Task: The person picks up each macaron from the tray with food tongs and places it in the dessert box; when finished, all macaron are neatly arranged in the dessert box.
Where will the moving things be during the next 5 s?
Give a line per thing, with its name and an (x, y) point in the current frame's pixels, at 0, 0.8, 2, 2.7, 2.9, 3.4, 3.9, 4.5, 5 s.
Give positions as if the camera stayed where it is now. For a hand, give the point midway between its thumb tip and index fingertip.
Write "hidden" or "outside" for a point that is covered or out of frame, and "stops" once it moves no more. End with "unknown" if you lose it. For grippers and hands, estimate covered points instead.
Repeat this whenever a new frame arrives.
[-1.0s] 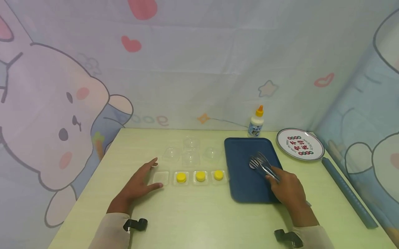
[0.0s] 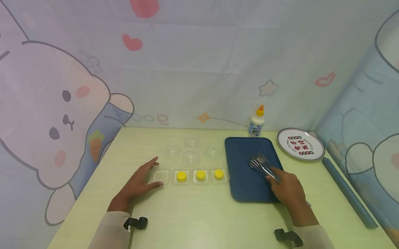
metal food tongs: (272, 174) (271, 173) (249, 167) (223, 167) (218, 167) (202, 168) (187, 171) (180, 172) (178, 174)
pale pink macaron: (256, 163) (255, 161) (230, 155) (204, 157) (199, 157) (183, 161) (168, 165) (161, 168) (159, 171)
right hand: (264, 169) (263, 169) (240, 163) (217, 163) (212, 164) (198, 166) (184, 169) (178, 173) (175, 173)

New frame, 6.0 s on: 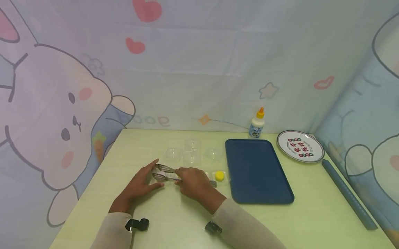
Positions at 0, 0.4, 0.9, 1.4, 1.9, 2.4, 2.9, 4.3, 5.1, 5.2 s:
metal food tongs: (178, 176) (178, 177) (194, 171) (221, 170) (245, 173) (273, 174) (289, 173) (308, 180) (312, 185) (312, 185)
left hand: (162, 168) (162, 168) (162, 168) (162, 168) (162, 168) (162, 168) (162, 168) (162, 169) (180, 156) (182, 155)
right hand: (176, 174) (176, 174) (189, 169) (215, 166) (238, 169) (263, 169) (279, 169) (297, 173) (264, 159) (260, 158)

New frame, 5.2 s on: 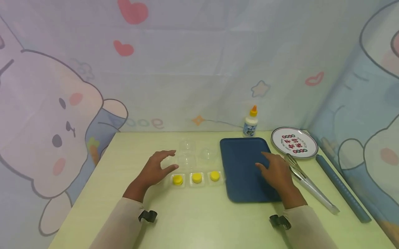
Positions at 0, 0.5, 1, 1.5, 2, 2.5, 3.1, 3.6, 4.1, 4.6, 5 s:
left hand: (177, 157) (188, 153) (197, 150) (200, 150) (200, 151) (200, 149) (200, 147) (201, 148) (200, 152) (201, 155) (202, 158)
right hand: (254, 156) (233, 152) (218, 152) (212, 153) (210, 154) (212, 153) (215, 152) (213, 147) (213, 151) (212, 153) (214, 155)

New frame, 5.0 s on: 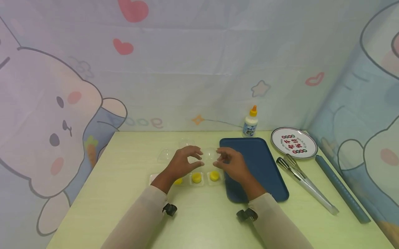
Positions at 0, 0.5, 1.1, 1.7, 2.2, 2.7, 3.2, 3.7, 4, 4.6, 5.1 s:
clear plastic dome lid: (209, 156) (211, 164) (214, 170) (214, 173) stops
left hand: (202, 158) (203, 162) (206, 168) (208, 170) stops
right hand: (214, 155) (213, 162) (216, 167) (218, 169) stops

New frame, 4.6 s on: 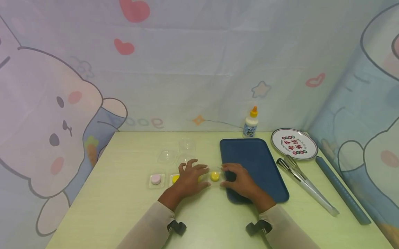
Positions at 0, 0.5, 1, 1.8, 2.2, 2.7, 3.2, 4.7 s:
left hand: (208, 173) (208, 173) (208, 173) (194, 163) (183, 159) (180, 158) (181, 159) (185, 154)
right hand: (219, 173) (218, 173) (218, 172) (214, 166) (207, 163) (200, 160) (194, 159) (199, 152)

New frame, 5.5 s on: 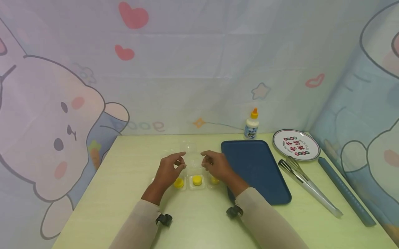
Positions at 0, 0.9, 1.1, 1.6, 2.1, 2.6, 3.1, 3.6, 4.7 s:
clear plastic dome lid: (193, 163) (193, 168) (194, 170) (195, 173) (197, 177) stops
left hand: (186, 157) (188, 165) (188, 167) (189, 171) (191, 174) stops
right hand: (200, 157) (198, 163) (197, 167) (199, 170) (200, 174) stops

